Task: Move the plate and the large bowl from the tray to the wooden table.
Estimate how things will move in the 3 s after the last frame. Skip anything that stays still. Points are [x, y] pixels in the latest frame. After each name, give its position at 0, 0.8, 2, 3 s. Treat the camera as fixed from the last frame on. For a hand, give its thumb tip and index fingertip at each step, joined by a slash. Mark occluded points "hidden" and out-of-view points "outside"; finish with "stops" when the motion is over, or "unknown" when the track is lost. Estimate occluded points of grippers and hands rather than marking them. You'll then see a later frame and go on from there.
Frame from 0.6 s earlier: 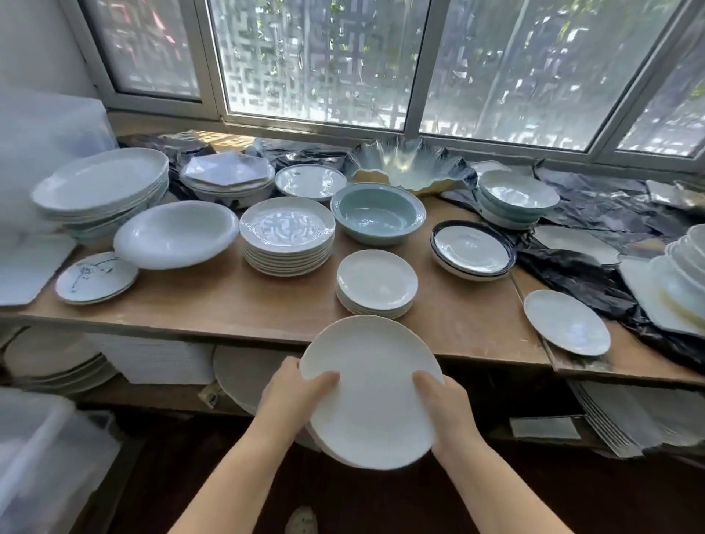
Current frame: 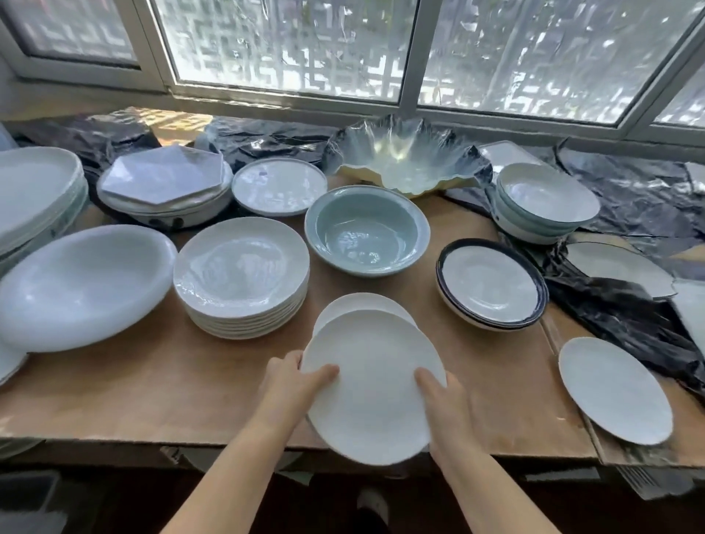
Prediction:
small stack of round white plates: [373, 386] [373, 327] stops
left hand: [335, 363]/[318, 358] [338, 316]/[312, 315] [334, 321]/[319, 323] [311, 348]/[280, 337]
right hand: [416, 372]/[414, 367] [404, 309]/[400, 318] [399, 312]/[400, 319] [398, 311]/[406, 279]

